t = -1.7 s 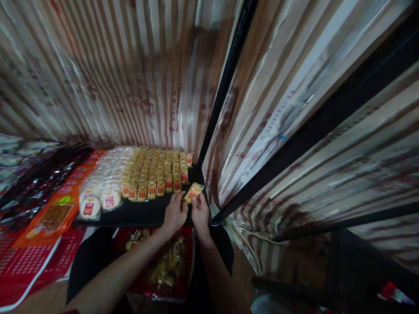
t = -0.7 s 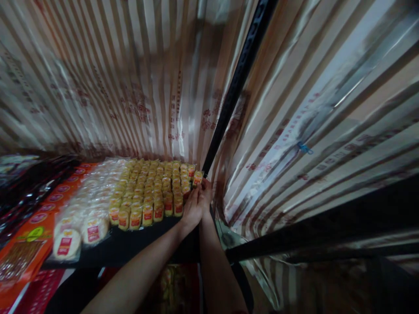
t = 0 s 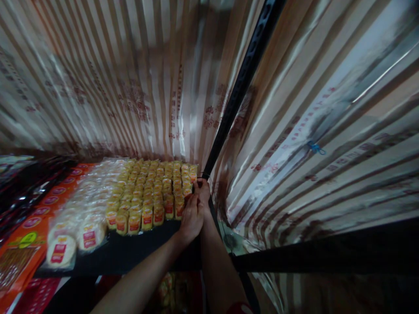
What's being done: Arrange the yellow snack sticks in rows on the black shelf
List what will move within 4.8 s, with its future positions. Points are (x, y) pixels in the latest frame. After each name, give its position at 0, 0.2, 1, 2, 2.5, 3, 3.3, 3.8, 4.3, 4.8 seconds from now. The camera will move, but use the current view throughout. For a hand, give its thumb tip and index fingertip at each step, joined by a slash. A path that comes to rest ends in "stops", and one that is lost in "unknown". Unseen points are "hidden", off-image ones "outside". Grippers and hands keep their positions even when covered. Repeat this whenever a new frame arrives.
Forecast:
yellow snack stick with red label: hidden hidden hidden hidden hidden (166, 301) (173, 305) (176, 290) (178, 273) (193, 247)
left hand: (200, 204)/(200, 194) (200, 205)/(199, 195) (200, 216)/(201, 202) (163, 311)/(172, 306) unknown
right hand: (196, 181)/(196, 181) (195, 181)/(196, 182) (197, 184)/(198, 181) (178, 298)/(173, 295) (177, 306)/(173, 293) (174, 311)/(171, 304) (182, 304)/(179, 303) (187, 297)/(186, 287) (191, 283)/(189, 275) (191, 263)/(195, 240)

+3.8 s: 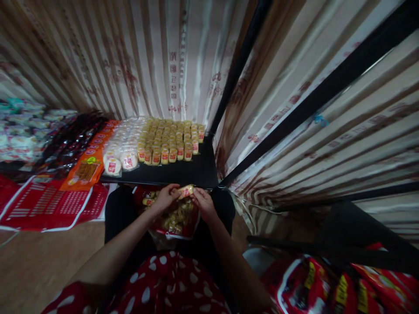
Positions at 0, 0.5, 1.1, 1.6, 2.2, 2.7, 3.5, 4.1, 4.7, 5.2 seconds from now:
yellow snack stick with red label: (186, 191) (188, 185) (199, 170) (208, 148) (206, 139) (204, 140) stops
left hand: (181, 193)/(181, 187) (181, 185)/(183, 177) (196, 167)/(200, 158) (206, 151)/(210, 143) (204, 151)/(204, 147) (205, 153)/(207, 147) (199, 165)/(206, 163) (166, 210)/(168, 207) (168, 212)/(170, 210) (166, 209)/(171, 207)
right hand: (193, 189)/(192, 190) (195, 188)/(194, 188) (196, 176)/(200, 166) (208, 154)/(210, 148) (203, 142)/(205, 140) unknown

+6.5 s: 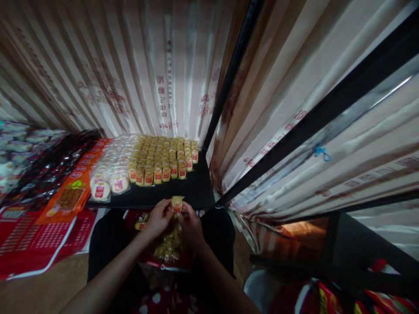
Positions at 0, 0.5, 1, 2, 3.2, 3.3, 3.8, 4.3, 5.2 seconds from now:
yellow snack stick with red label: (177, 206) (197, 178) (201, 160) (196, 162) stops
left hand: (172, 209)/(175, 202) (192, 190)/(194, 181) (199, 173)/(197, 168) (196, 173)/(195, 169) (191, 191)/(194, 185) (186, 198)/(191, 195) (163, 239)/(166, 237) unknown
right hand: (179, 214)/(179, 202) (198, 183)/(201, 177) (203, 165)/(205, 160) (198, 165)/(198, 161) (196, 179)/(195, 173) (194, 188)/(192, 181) (169, 235)/(164, 237) (170, 239)/(167, 237) (177, 221)/(171, 217)

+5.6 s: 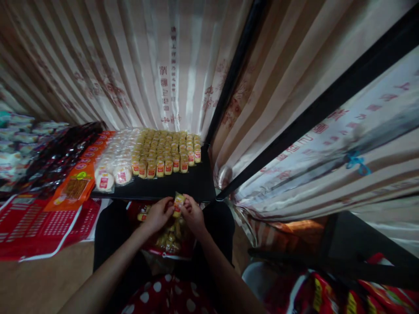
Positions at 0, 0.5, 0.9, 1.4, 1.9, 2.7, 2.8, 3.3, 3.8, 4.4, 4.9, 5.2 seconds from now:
yellow snack stick with red label: (178, 205) (184, 194) (189, 179) (196, 163) (193, 164) stops
right hand: (181, 206)/(182, 196) (188, 194)/(189, 186) (192, 179)/(194, 172) (197, 162)/(200, 158) (194, 166)/(197, 162) (195, 167)/(199, 163) (197, 173)/(199, 169) (174, 229)/(174, 228) (175, 227)/(174, 219) (183, 215)/(180, 207) (180, 217)/(182, 208) (186, 211)/(189, 203)

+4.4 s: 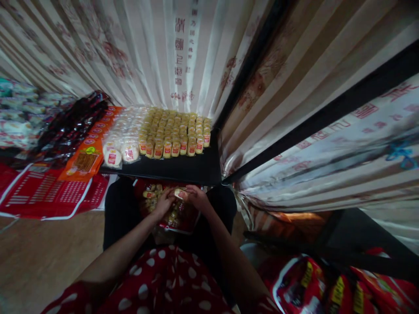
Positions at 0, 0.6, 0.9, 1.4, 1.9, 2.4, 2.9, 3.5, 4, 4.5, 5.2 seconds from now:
yellow snack stick with red label: (181, 194) (180, 191) (186, 191) (192, 186) (199, 167) (215, 148) (209, 143) (209, 144) (207, 143) (208, 143) (207, 140)
left hand: (175, 197)/(176, 190) (175, 192)/(174, 187) (183, 196)/(181, 194) (187, 188)/(183, 177) (196, 170)/(196, 166) (211, 159)/(211, 152) unknown
right hand: (188, 195)/(185, 188) (186, 196)/(188, 189) (192, 191)/(195, 185) (197, 185)/(198, 178) (200, 171)/(204, 164) (216, 151)/(218, 146) (212, 144)/(212, 140) (210, 145)/(211, 142) (206, 151)/(210, 141) (208, 154)/(212, 142) (207, 153)/(206, 144)

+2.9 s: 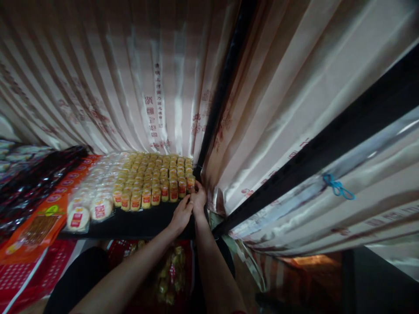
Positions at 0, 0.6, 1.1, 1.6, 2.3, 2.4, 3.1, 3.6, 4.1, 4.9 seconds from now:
right hand: (193, 186)/(194, 181) (192, 187)/(193, 183) (189, 193)/(192, 181) stops

